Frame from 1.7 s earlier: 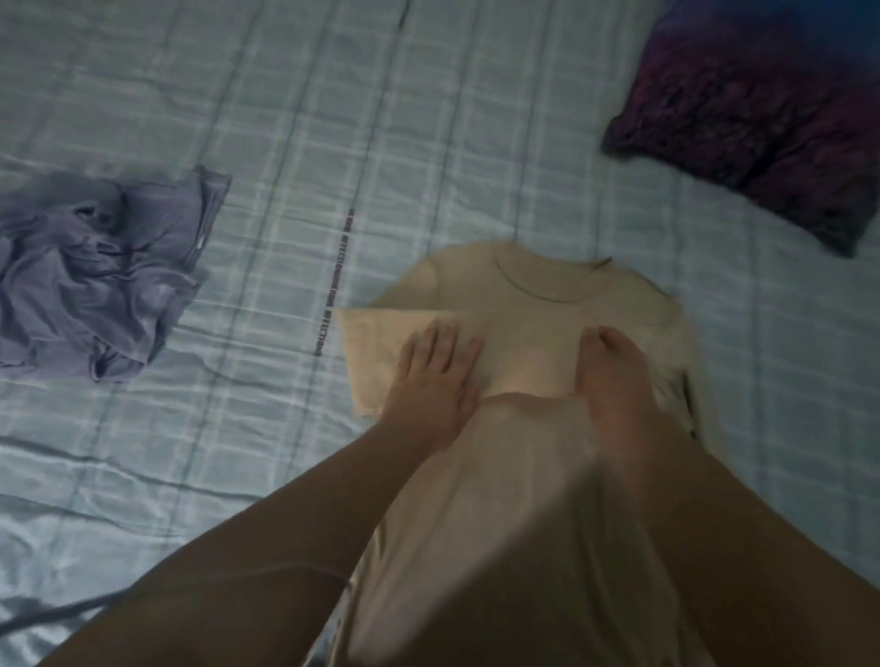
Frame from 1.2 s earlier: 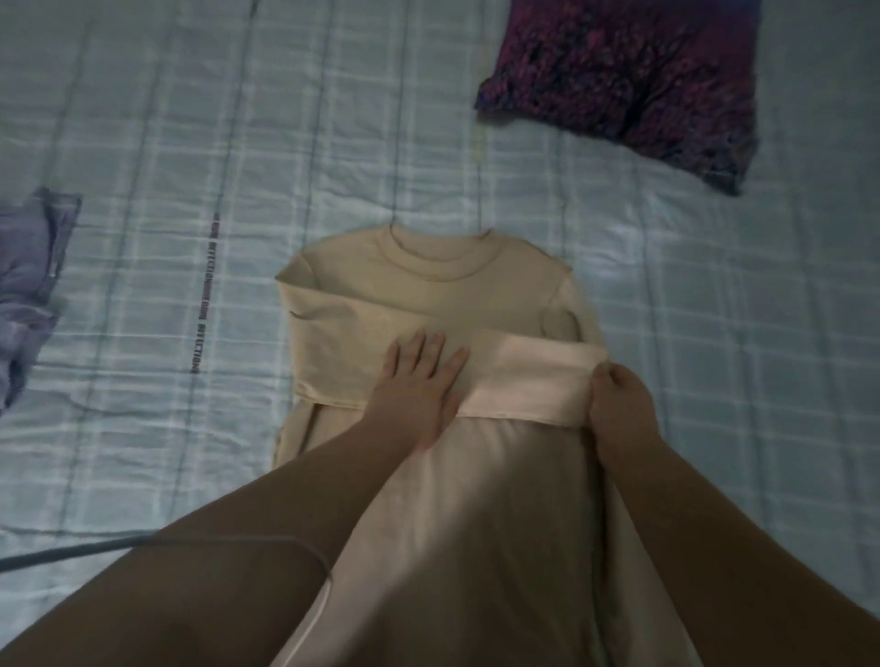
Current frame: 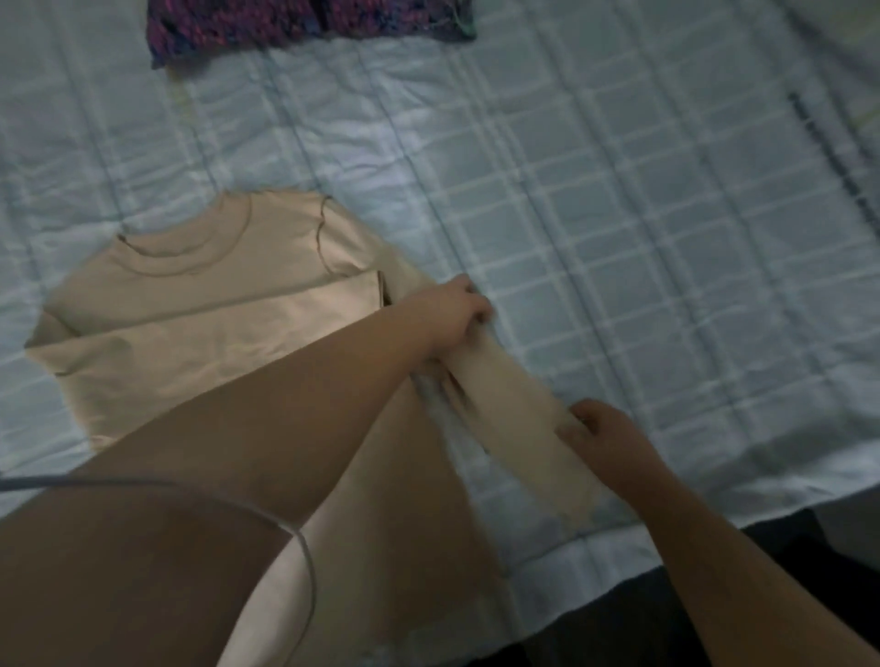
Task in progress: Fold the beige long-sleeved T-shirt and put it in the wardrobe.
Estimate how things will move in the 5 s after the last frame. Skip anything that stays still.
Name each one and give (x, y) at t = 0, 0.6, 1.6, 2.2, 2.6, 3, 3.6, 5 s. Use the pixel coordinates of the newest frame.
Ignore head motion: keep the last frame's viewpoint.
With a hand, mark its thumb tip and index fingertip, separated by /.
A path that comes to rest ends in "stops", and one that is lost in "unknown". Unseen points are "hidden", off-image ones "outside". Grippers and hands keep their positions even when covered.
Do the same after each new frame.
beige long-sleeved T-shirt: (275, 406) (276, 378) (245, 383) (216, 425) (227, 428) (234, 431) (252, 434) (247, 428)
left hand: (467, 322)/(486, 309) (484, 270)/(491, 259) (347, 250)/(360, 266) (65, 357)/(71, 367) (80, 395)/(73, 415) (110, 443)/(87, 446) (89, 453)/(84, 444) (145, 600)/(107, 593)
right hand: (559, 426)/(567, 432) (667, 338)/(675, 342) (432, 315)/(440, 275) (228, 346)/(238, 303) (228, 363)/(229, 317) (301, 378)/(297, 354) (382, 341)/(386, 354) (432, 474)/(454, 446)

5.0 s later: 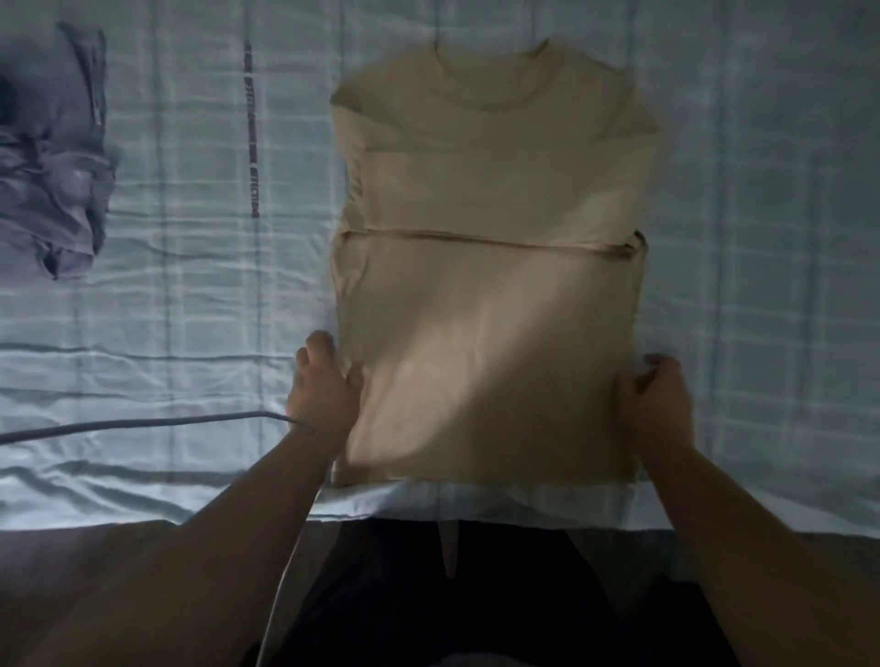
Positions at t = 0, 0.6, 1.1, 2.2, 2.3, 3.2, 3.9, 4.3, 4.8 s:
beige long-sleeved T-shirt: (488, 268) (492, 268) (494, 301) (500, 152) (498, 144) (494, 149) (498, 149) stops
left hand: (359, 367)/(332, 348) (359, 462)/(346, 457) (319, 496)/(327, 487) (295, 16)/(302, 13) (305, 11)/(313, 5) (413, 196)/(403, 156) (425, 192)/(422, 164) (680, 120)/(645, 106) (651, 138)/(656, 86)
right hand: (624, 375)/(646, 362) (634, 460)/(631, 457) (702, 487)/(690, 481) (708, 23)/(705, 23) (692, 15)/(696, 15) (585, 191)/(597, 156) (625, 206)/(644, 182) (622, 238)/(634, 231) (628, 243)/(632, 240)

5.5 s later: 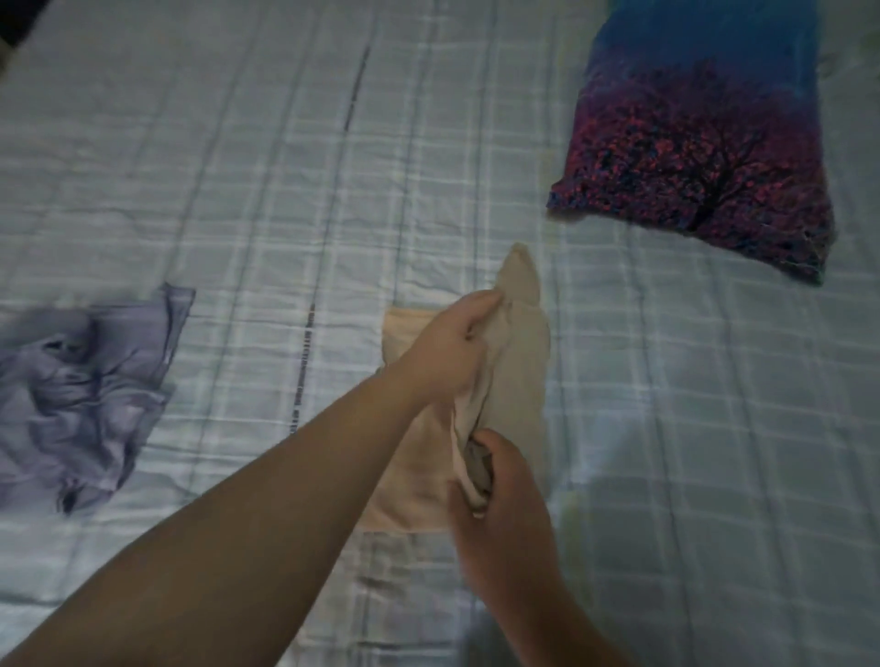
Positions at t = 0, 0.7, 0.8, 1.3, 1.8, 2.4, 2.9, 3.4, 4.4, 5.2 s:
beige long-sleeved T-shirt: (467, 399) (426, 410) (431, 411) (440, 414) (456, 558) (456, 592) (461, 527) (461, 526) hidden hidden
left hand: (466, 343)/(484, 298) (377, 416)/(381, 371) (403, 459)/(416, 416) (411, 525)/(436, 457) outside/(430, 603) outside/(427, 640) (409, 494)/(379, 468) (400, 501)/(369, 506) unknown
right hand: (450, 487)/(471, 433) (440, 517)/(426, 471) (476, 502)/(467, 461) (494, 527)/(472, 462) outside/(509, 623) outside/(513, 614) (518, 477)/(548, 456) (515, 491)/(552, 492) unknown

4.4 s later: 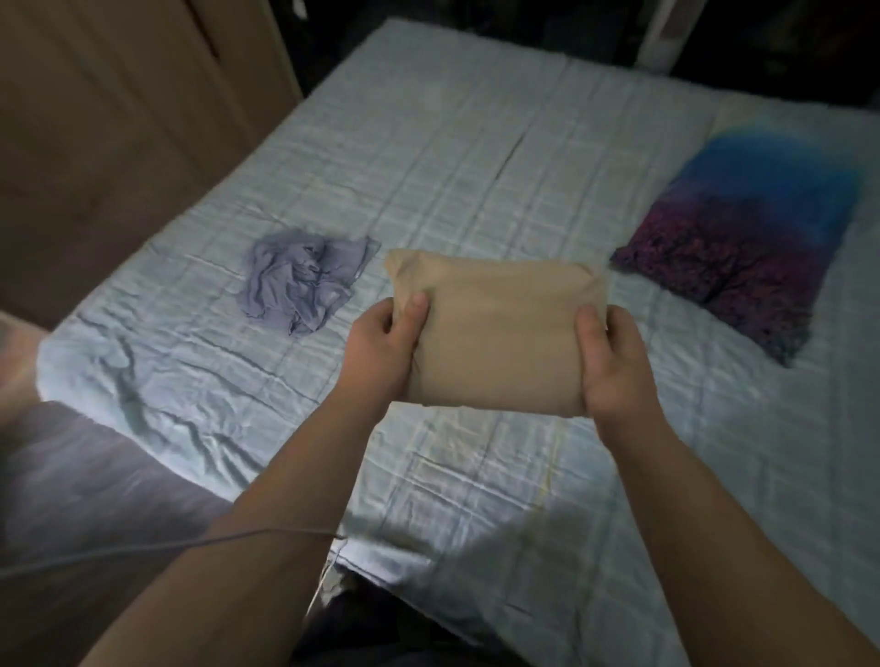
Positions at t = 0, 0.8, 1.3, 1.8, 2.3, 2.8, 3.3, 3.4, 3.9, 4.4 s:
beige long-sleeved T-shirt: (498, 334) hidden outside outside outside outside outside outside outside outside
right hand: (585, 309)/(575, 324) outside outside outside outside outside outside outside outside outside

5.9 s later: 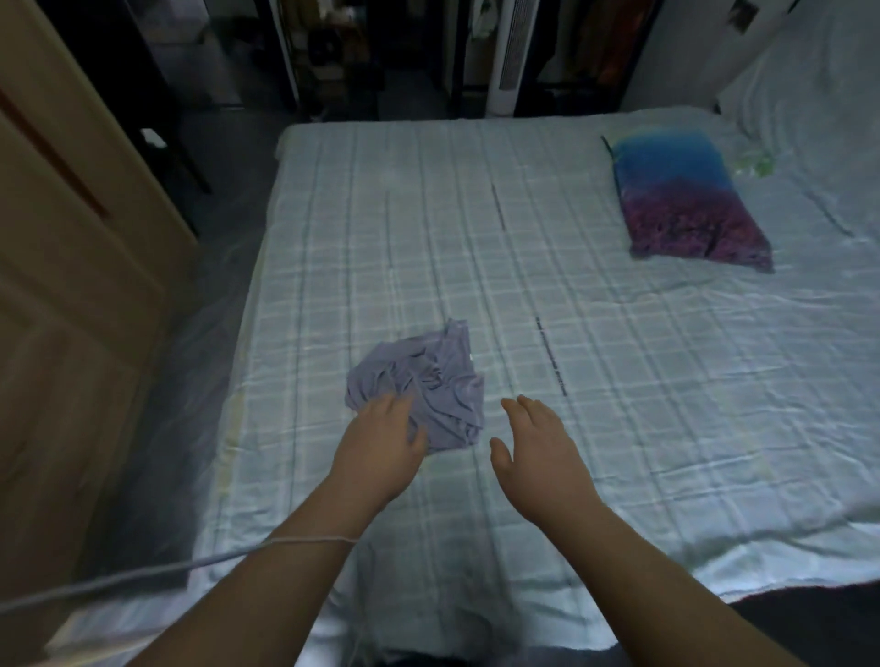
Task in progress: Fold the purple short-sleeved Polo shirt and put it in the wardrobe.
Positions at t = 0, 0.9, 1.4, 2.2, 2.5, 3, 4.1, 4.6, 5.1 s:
purple short-sleeved polo shirt: (424, 388) (422, 365) (422, 364) (444, 357) (502, 371) (718, 532) outside outside outside
left hand: (424, 426)/(407, 408) (395, 366)/(396, 374) (411, 349)/(411, 353) (414, 352)/(426, 359) (510, 304)/(522, 311) outside unknown
right hand: (495, 438)/(509, 399) (444, 363)/(444, 363) (426, 360)/(424, 361) (499, 383)/(482, 358) (552, 354)/(536, 304) (688, 459)/(668, 461) outside unknown

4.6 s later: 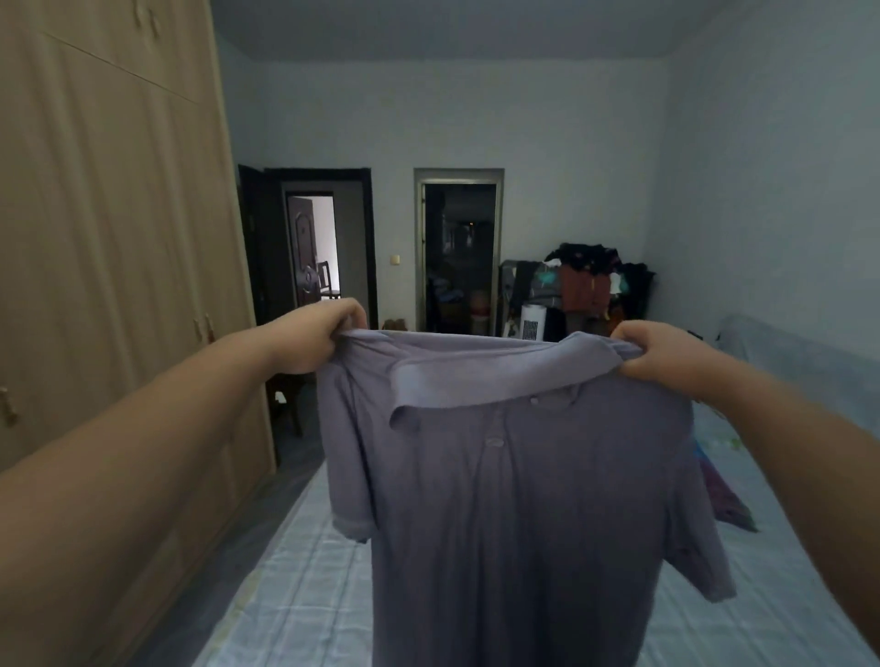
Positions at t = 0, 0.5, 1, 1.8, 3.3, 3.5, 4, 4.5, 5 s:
purple short-sleeved polo shirt: (509, 502) (482, 512) (494, 521) (501, 532) (559, 615) (550, 622) (535, 624) (535, 606) (535, 617)
left hand: (330, 344)/(364, 335) (333, 336)/(349, 344) (360, 354)/(352, 372) (376, 376)/(375, 393) (459, 510)/(457, 520) (461, 517)/(458, 527) (463, 543)/(456, 541) (507, 565)/(507, 547) (498, 574)/(501, 560)
right hand: (604, 370)/(616, 364) (610, 348)/(605, 360) (652, 375)/(667, 388) (676, 405)/(686, 428) (606, 509)/(618, 526) (595, 522)/(608, 538) (582, 544)/(595, 551) (553, 568)/(546, 553) (562, 576)/(557, 562)

